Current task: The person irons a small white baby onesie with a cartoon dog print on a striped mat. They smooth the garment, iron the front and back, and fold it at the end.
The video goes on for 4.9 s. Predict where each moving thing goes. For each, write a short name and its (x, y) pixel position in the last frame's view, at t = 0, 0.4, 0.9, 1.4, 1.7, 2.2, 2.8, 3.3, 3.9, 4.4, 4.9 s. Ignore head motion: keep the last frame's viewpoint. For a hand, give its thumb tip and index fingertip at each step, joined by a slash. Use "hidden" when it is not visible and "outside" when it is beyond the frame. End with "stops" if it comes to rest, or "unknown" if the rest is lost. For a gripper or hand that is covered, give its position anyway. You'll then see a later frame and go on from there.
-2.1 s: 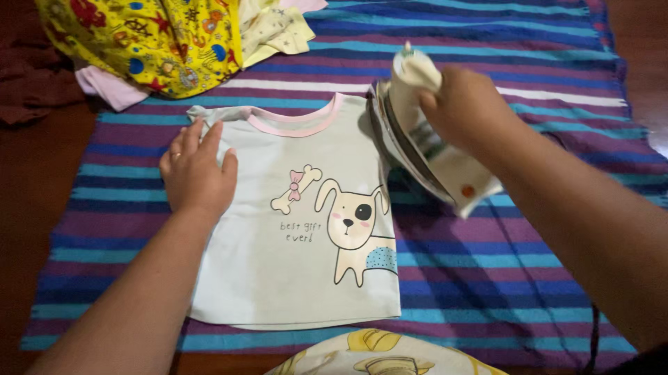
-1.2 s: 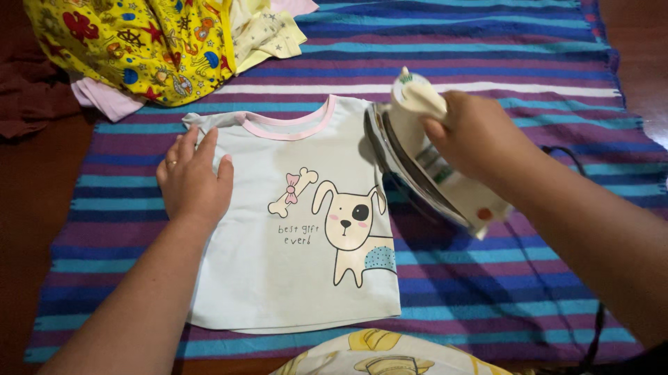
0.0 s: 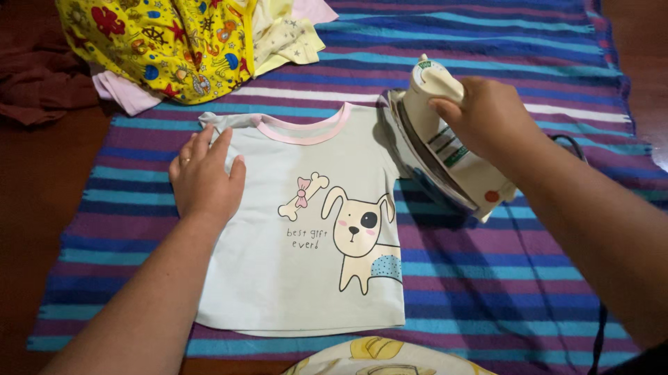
white baby shirt with dog print: (303, 221) (303, 221) (303, 221) (303, 221) (298, 221) (312, 206) (359, 186) (401, 153) outside (337, 113) (336, 112)
cream electric iron: (447, 151) (460, 195) (446, 128) (521, 135) (551, 117) stops
left hand: (240, 161)/(227, 130) (242, 159)/(228, 129) (237, 162)/(225, 133) (236, 164)/(222, 133) (244, 149)/(254, 120) (265, 124)/(256, 125) (342, 101)/(341, 65) (285, 112)/(299, 110) (189, 8)/(186, 16) (249, 196)/(260, 174) (412, 208)/(413, 158)
right hand: (431, 105)/(452, 101) (447, 155)/(472, 153) (431, 83)/(455, 83) (521, 88)/(558, 60) (415, 123)/(419, 109) (430, 73)/(432, 77) (376, 120)/(354, 115) (448, 64)/(428, 68) (497, 23)/(487, 16) (458, 177)/(448, 173) (422, 146)/(437, 143)

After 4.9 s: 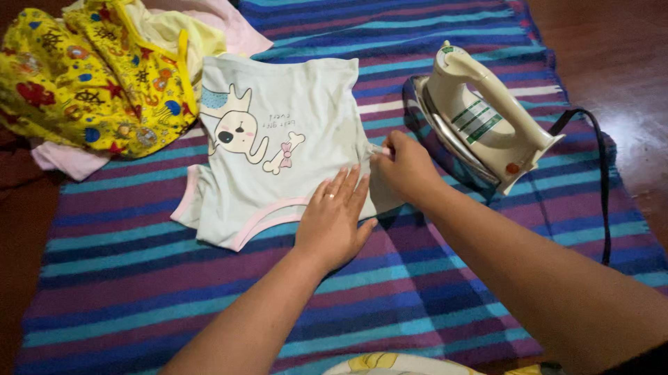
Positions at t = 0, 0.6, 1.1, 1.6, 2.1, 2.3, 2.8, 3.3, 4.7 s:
cream electric iron: (478, 120) (478, 120) (478, 120) (478, 120) (478, 120) (478, 120) (461, 120) (442, 185) (402, 174)
left hand: (374, 222)/(365, 173) (373, 223)/(372, 180) (364, 240)/(362, 202) (367, 207)/(368, 184) (371, 191)/(379, 167) (371, 189)/(381, 156) (402, 229)/(402, 182) (353, 224)/(354, 191) (347, 235)/(348, 208)
right hand: (374, 160)/(388, 154) (385, 159)/(390, 146) (356, 215)/(355, 174) (397, 205)/(382, 186) (387, 187)/(389, 181) (393, 197)/(391, 189) (452, 78)/(470, 43) (421, 146)/(438, 116) (381, 126)/(399, 106)

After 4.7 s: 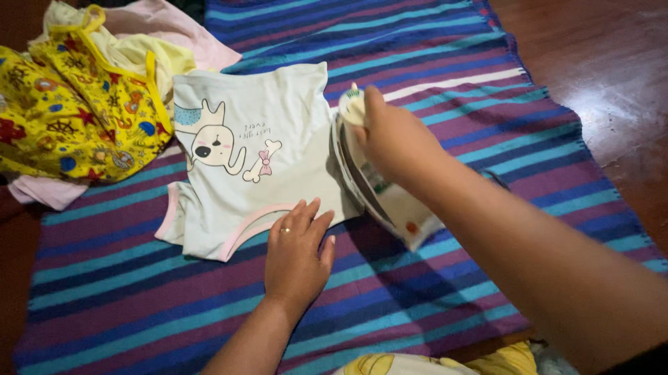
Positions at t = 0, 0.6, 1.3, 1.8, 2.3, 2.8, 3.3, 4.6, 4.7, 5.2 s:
cream electric iron: (381, 175) (378, 177) (414, 218) (413, 219) (344, 221) (401, 233) (396, 171) (496, 107) (502, 106) (491, 125)
left hand: (332, 240)/(331, 213) (333, 240)/(330, 220) (331, 239)/(329, 220) (317, 232)/(311, 216) (201, 229)/(159, 215) (161, 234)/(131, 217) (337, 245)/(329, 211) (323, 248)/(319, 214) (307, 250)/(301, 214) (200, 228)/(203, 211)
right hand: (357, 129)/(373, 108) (364, 124)/(377, 95) (405, 172)/(416, 122) (395, 175)/(403, 123) (320, 178)/(325, 145) (386, 192)/(396, 145) (377, 119)/(399, 99) (495, 146)/(514, 131) (481, 157)/(508, 145) (369, 185)/(367, 179)

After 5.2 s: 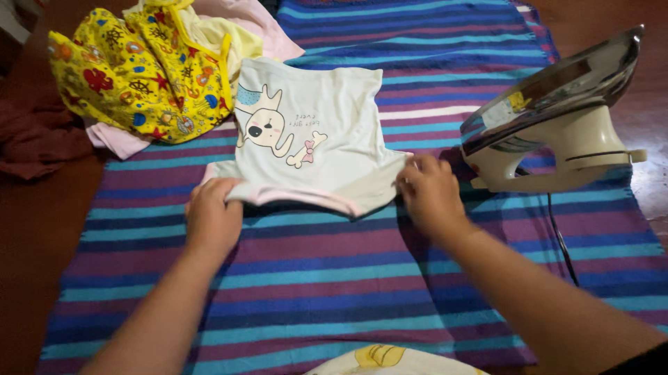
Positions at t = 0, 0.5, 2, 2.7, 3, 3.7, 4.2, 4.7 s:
white baby shirt with dog print: (308, 141) (322, 188) (326, 135) (329, 222) (329, 220) (323, 180) (331, 173) (329, 173)
left hand: (238, 196)/(243, 181) (167, 183)/(201, 171) (223, 127)/(246, 119) (241, 161)/(235, 146) (247, 140)/(246, 122) (286, 163)/(289, 153) (261, 202)/(244, 193) (254, 239)/(239, 220)
right hand: (401, 184)/(401, 178) (475, 114)/(456, 132) (427, 87)/(416, 98) (398, 136)/(407, 125) (395, 126)/(400, 111) (336, 166)/(342, 138) (404, 178)/(410, 151) (429, 200)/(431, 185)

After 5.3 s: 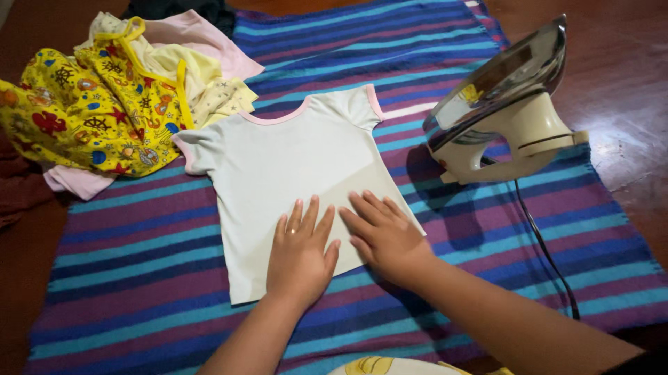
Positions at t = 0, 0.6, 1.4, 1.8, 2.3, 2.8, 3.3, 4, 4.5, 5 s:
cream electric iron: (506, 115) (506, 115) (454, 91) (388, 215) (334, 149) (350, 195) (337, 159) (328, 213) (258, 146) (283, 195)
left hand: (337, 243)/(331, 206) (401, 287)/(404, 245) (265, 234)/(248, 208) (248, 231)/(233, 210) (246, 233)/(227, 212) (243, 235)/(224, 213) (242, 235)/(225, 214) (226, 201)/(205, 189) (209, 195)/(198, 175) (206, 177)/(196, 180)
right hand: (356, 240)/(344, 209) (464, 191)/(495, 190) (461, 101)/(466, 98) (391, 178)/(401, 164) (340, 112)/(341, 76) (361, 159)/(359, 119) (345, 125)/(345, 89) (336, 187)/(322, 145) (243, 117)/(233, 81) (283, 182)/(257, 136)

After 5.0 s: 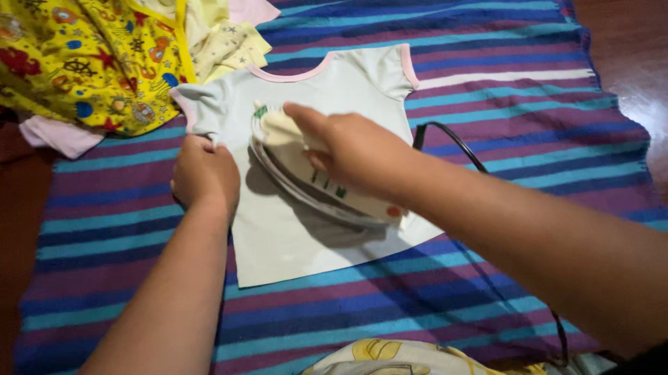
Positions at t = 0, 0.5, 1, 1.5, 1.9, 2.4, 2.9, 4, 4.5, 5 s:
cream electric iron: (324, 175) (281, 148) (298, 190) (325, 239) (390, 219) (369, 117) (304, 166) (367, 254) (397, 156) (385, 121)
left hand: (222, 145)/(211, 147) (249, 187)/(237, 177) (251, 248)/(243, 240) (224, 240)/(223, 227) (284, 215)/(284, 195) (269, 215)/(248, 183) (254, 229)/(235, 199) (268, 222)/(266, 203) (288, 228)/(275, 199) (287, 230)/(275, 201)
right hand: (311, 157)/(286, 104) (257, 128)/(237, 79) (281, 175)/(257, 125) (313, 235)/(272, 190) (388, 206)/(368, 152) (354, 76)/(357, 36) (285, 147)/(256, 107) (360, 248)/(324, 190) (392, 115)/(402, 77) (381, 79)/(388, 46)

